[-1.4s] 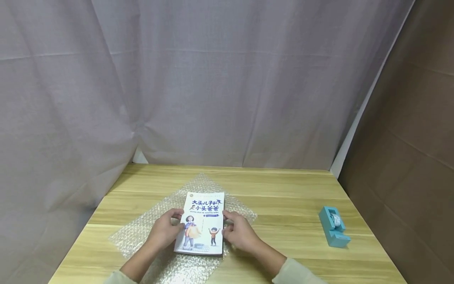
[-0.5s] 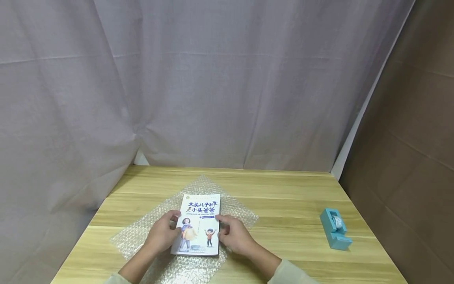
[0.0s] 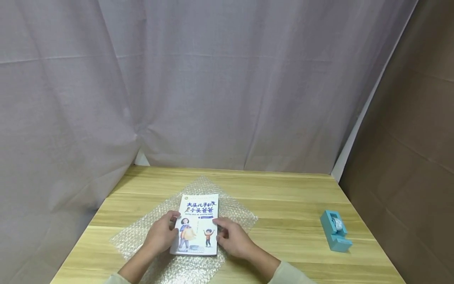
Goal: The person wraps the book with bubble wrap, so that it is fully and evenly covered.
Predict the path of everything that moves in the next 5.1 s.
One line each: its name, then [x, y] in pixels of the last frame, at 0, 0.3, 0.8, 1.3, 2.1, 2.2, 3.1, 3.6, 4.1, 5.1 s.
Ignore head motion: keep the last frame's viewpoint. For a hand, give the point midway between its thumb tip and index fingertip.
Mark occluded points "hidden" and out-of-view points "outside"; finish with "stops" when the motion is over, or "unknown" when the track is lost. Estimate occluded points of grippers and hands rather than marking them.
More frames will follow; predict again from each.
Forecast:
right hand: [223, 229] [221, 228] [221, 228] [220, 229] [217, 231] [217, 232] [215, 232] [215, 233] [215, 235] [214, 237]

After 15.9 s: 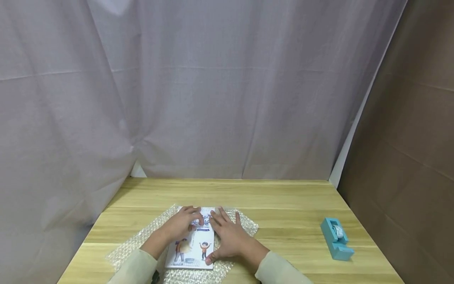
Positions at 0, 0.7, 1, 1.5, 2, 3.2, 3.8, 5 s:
left hand: [206, 226] [206, 226] [205, 226] [206, 226] [206, 226] [207, 222] [203, 239] [191, 283]

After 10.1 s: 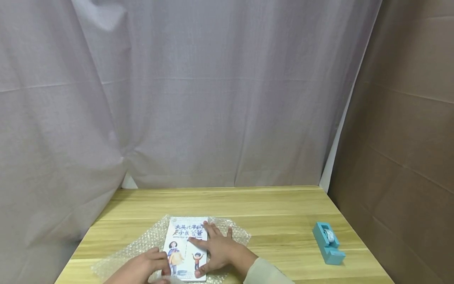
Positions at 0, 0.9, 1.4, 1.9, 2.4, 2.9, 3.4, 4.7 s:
left hand: [179, 277] [183, 261] [185, 251] [187, 246] [189, 239] [191, 240] [191, 241] [192, 247]
right hand: [200, 253] [200, 253] [204, 251] stops

